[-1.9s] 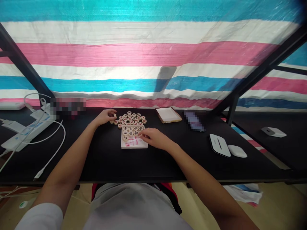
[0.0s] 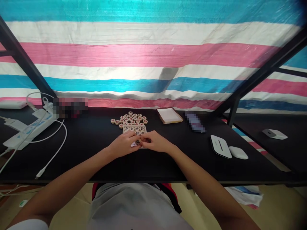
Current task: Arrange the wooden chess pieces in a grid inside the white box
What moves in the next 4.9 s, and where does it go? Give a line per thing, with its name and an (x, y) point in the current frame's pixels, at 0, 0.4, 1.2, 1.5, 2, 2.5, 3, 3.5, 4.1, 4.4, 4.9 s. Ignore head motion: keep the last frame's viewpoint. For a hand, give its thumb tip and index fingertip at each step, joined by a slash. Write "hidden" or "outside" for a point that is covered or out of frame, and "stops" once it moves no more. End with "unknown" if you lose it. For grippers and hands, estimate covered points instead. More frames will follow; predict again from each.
round wooden chess piece with black character: (138, 142) (139, 140) (139, 141) (139, 140) (137, 141) (138, 140) (138, 137) (138, 137) (137, 137) (134, 138) (133, 137)
left hand: (140, 144)/(140, 140) (138, 143)/(137, 139) (136, 143)/(137, 139) (136, 143)/(137, 139) (134, 144)/(135, 142) (135, 144)/(134, 141) (135, 140)/(135, 138) (136, 141)/(135, 141) (138, 142)/(136, 140) (135, 141)/(135, 140) (133, 141)/(131, 140)
right hand: (141, 143)/(145, 146) (142, 141)/(146, 145) (141, 141)/(145, 145) (141, 142)/(144, 145) (141, 142)/(140, 145) (139, 145)/(138, 144) (140, 142)/(140, 142) (139, 140)/(139, 140) (141, 139)/(137, 140) (141, 136)/(138, 135) (142, 135)/(140, 133)

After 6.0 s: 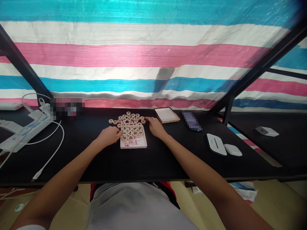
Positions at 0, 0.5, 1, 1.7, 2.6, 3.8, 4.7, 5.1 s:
round wooden chess piece with black character: (137, 116) (139, 114) (149, 117) (142, 131) (140, 135) (135, 155) stops
left hand: (123, 132)/(118, 140) (123, 133)/(119, 141) (123, 133)/(118, 141) (121, 134)/(118, 142) (134, 151)/(129, 150) (136, 155)/(135, 161) (134, 155)/(136, 153) (135, 156)/(135, 153)
right hand: (151, 124)/(144, 118) (149, 120)/(138, 114) (152, 119)/(150, 118) (143, 135)/(140, 131) (139, 140)/(137, 134) (136, 159)/(133, 151) (137, 156)/(135, 155) (139, 159)/(137, 157)

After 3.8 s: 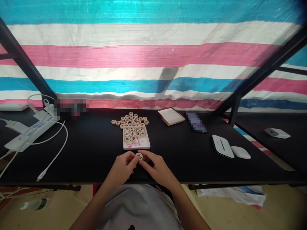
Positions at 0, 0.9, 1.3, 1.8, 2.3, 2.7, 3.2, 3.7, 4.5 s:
round wooden chess piece with black character: (139, 157) (139, 156) (139, 156) (140, 156) (140, 156) (139, 155) (142, 141) (139, 138) (139, 138)
left hand: (140, 157)/(138, 162) (137, 156)/(139, 154) (138, 158)/(138, 154) (138, 158)/(139, 153) (140, 159)/(141, 155) (139, 159)/(141, 153) (138, 158)/(139, 158) (139, 161)/(141, 163) (129, 117)/(128, 115)
right hand: (140, 161)/(136, 152) (141, 157)/(138, 156) (142, 161)/(140, 158) (143, 159)/(141, 157) (140, 163)/(138, 155) (140, 161)/(138, 155) (142, 143)/(142, 139) (144, 141)/(143, 136) (143, 160)/(142, 160)

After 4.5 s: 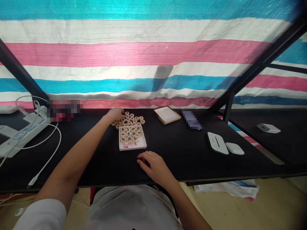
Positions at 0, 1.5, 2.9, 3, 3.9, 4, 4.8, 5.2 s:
round wooden chess piece with black character: (123, 113) (137, 159) stops
left hand: (125, 117)/(124, 115) (138, 161)/(141, 160) (135, 161)/(139, 158) (135, 161)/(139, 157) (138, 164)/(136, 160) (138, 164)/(136, 161) (138, 162)/(140, 157) (137, 160)/(139, 155)
right hand: (139, 160)/(138, 161) (140, 158)/(142, 167) (141, 160)/(138, 157) (141, 161)/(138, 158) (142, 160)/(136, 155) stops

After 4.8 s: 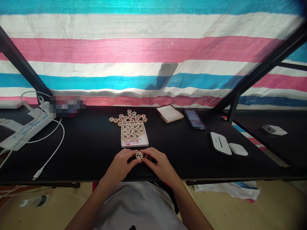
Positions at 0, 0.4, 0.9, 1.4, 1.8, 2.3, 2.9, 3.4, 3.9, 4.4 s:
round wooden chess piece with black character: (139, 155) (138, 155) (142, 135) stops
round wooden chess piece with black character: (129, 111) (129, 111) (129, 111) (129, 111) (130, 111) (140, 119) (139, 138) (138, 155) stops
left hand: (139, 159)/(141, 154) (138, 157)/(141, 152) (142, 136)/(141, 137) (142, 129)/(142, 129) (126, 112)/(131, 111) (139, 122)/(142, 116) (135, 157)/(142, 152) (135, 160)/(138, 148) (136, 158)/(138, 154) (136, 157)/(138, 153)

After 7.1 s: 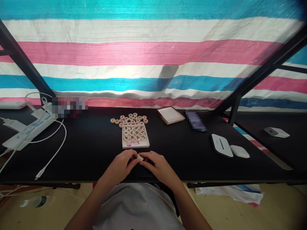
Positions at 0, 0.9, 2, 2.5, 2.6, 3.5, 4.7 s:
round wooden chess piece with black character: (140, 157) (138, 156) (126, 143) stops
round wooden chess piece: (122, 117) (122, 117) (122, 117) (122, 117) (122, 117) hidden (129, 110)
left hand: (138, 158)/(138, 159) (138, 159)/(141, 151) (131, 147)/(132, 147) (130, 146)/(130, 147) (129, 146)/(130, 147) (130, 114)/(133, 114) (131, 113)/(131, 112)

